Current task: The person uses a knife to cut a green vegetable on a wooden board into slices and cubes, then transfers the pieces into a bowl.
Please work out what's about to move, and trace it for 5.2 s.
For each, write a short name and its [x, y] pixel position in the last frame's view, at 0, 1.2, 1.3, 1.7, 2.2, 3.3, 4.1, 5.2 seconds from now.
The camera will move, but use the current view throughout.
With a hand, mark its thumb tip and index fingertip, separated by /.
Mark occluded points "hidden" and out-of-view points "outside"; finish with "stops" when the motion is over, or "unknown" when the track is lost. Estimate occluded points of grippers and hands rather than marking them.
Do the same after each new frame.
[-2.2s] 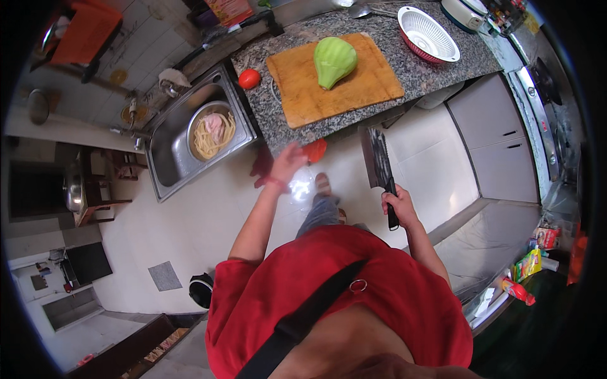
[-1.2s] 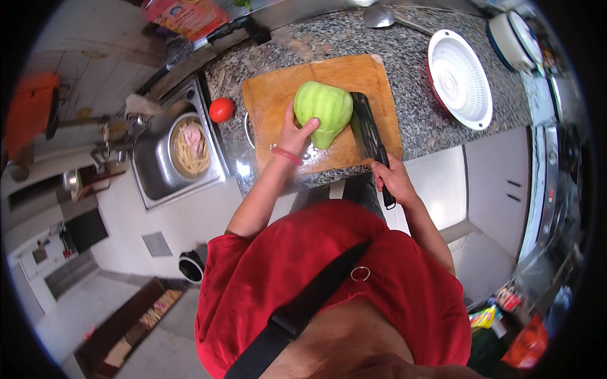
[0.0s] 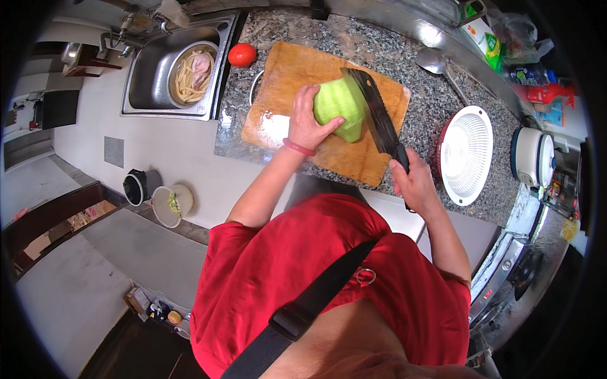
black-handled cleaver: [377, 116] [354, 102] [350, 99] [358, 119] [363, 135] [356, 120] [356, 135] [343, 103]
peeled green gourd: [340, 107] [338, 102] [336, 100] [344, 103] [350, 116] [354, 114] [387, 106] [387, 106]
gourd half with white cut face: hidden hidden hidden hidden hidden hidden [328, 118] [294, 63]
left hand: [340, 120]/[318, 87] [344, 109]/[321, 84] [341, 107]/[318, 83] [347, 114]/[327, 88] [356, 132]/[336, 104] [358, 125]/[345, 104] [325, 121]/[302, 95] [282, 59]/[281, 52]
right hand: [392, 162]/[395, 163] [371, 142]/[381, 150] [366, 139]/[376, 146] [359, 136]/[366, 148] [361, 153]/[364, 158] [361, 154]/[366, 155] [365, 166]/[371, 167] [340, 140]/[343, 147]

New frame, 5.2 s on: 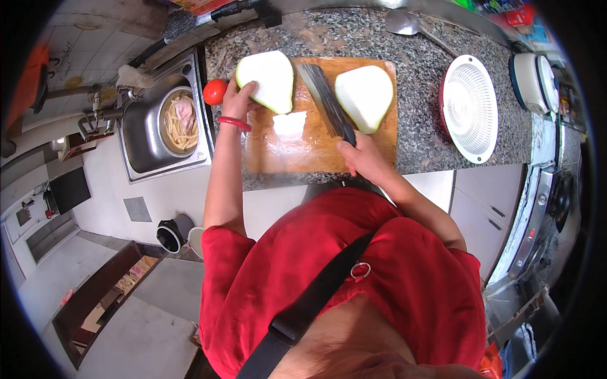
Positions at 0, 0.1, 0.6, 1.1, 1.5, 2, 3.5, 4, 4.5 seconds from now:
black-handled cleaver: [328, 104] [352, 108] [429, 117] [404, 118] [383, 119] [373, 116] [381, 116] [380, 111] [412, 127]
peeled green gourd: [364, 96] [364, 96] [364, 96] [373, 91] [362, 99] [341, 122] [339, 120] [334, 117] [355, 121]
left hand: [253, 82]/[250, 74] [253, 85]/[247, 77] [250, 98]/[228, 88] [367, 99]/[348, 82] [338, 105]/[335, 91] [327, 144]/[328, 133] [341, 125]/[321, 109] [361, 140]/[355, 112] [370, 151]/[375, 123]
right hand: [339, 143]/[345, 148] [363, 153]/[367, 156] [418, 150]/[416, 153] [396, 144]/[397, 150] [380, 145]/[380, 152] [403, 146]/[408, 135] [422, 132]/[418, 115] [419, 131]/[416, 116] [417, 136]/[417, 124]

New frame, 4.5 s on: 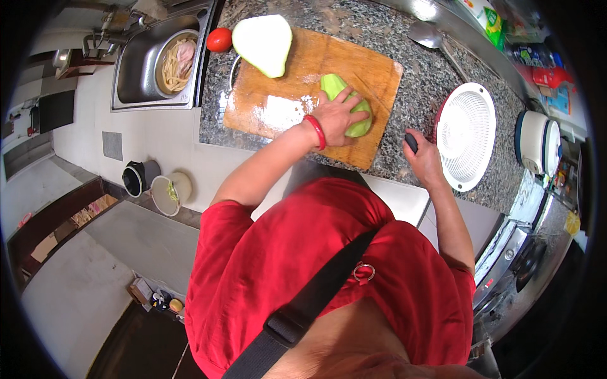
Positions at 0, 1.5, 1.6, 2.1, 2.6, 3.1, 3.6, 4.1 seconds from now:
black-handled cleaver: [402, 131] [354, 107] [358, 100] [368, 74] [368, 79] stops
right hand: [405, 142]/[409, 132] [387, 142]/[387, 119] [384, 139]/[389, 117] [377, 112]/[383, 96] unknown

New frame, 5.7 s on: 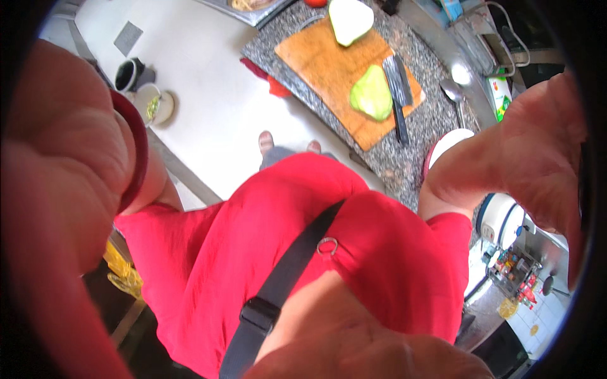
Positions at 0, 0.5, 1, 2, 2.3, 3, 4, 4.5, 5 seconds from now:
black-handled cleaver: [397, 90] [397, 90] [397, 90] [398, 86] [408, 99] [388, 108] [380, 101] [384, 103] [378, 104]

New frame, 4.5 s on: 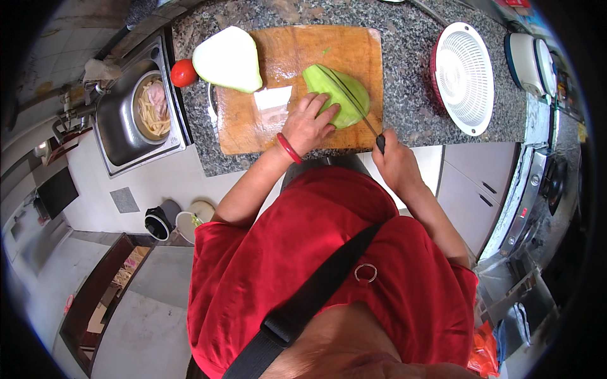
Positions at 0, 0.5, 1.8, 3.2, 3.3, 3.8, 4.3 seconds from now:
black-handled cleaver: [355, 106] [351, 116] [343, 101] [358, 110] [385, 115] [375, 125] [362, 110]
left hand: [331, 130]/[337, 107] [329, 127]/[338, 106] [328, 125]/[331, 108] [317, 119]/[332, 106] [315, 113]/[346, 93] [308, 108]/[350, 80] [309, 116]/[328, 76]
right hand: [375, 148]/[385, 141] [372, 158]/[382, 150] [363, 142]/[373, 135] [372, 153]/[379, 150] [386, 155]/[391, 157] [374, 162]/[376, 160] [359, 145]/[364, 141]

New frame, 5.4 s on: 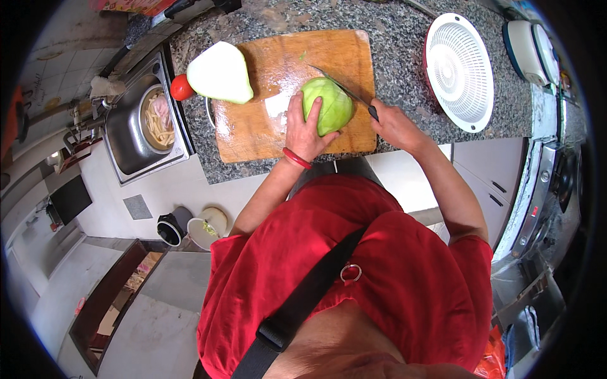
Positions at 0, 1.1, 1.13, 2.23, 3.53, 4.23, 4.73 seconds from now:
black-handled cleaver: [345, 91] [346, 100] [343, 97] [349, 97] [345, 103] [346, 102] [333, 88]
left hand: [335, 134]/[320, 98] [340, 127]/[339, 99] stops
right hand: [373, 118]/[377, 112] [377, 133]/[381, 126] [374, 130]/[378, 123] [378, 128]/[381, 118] [379, 132]/[383, 124] [378, 132]/[383, 123] [362, 114]/[367, 105]

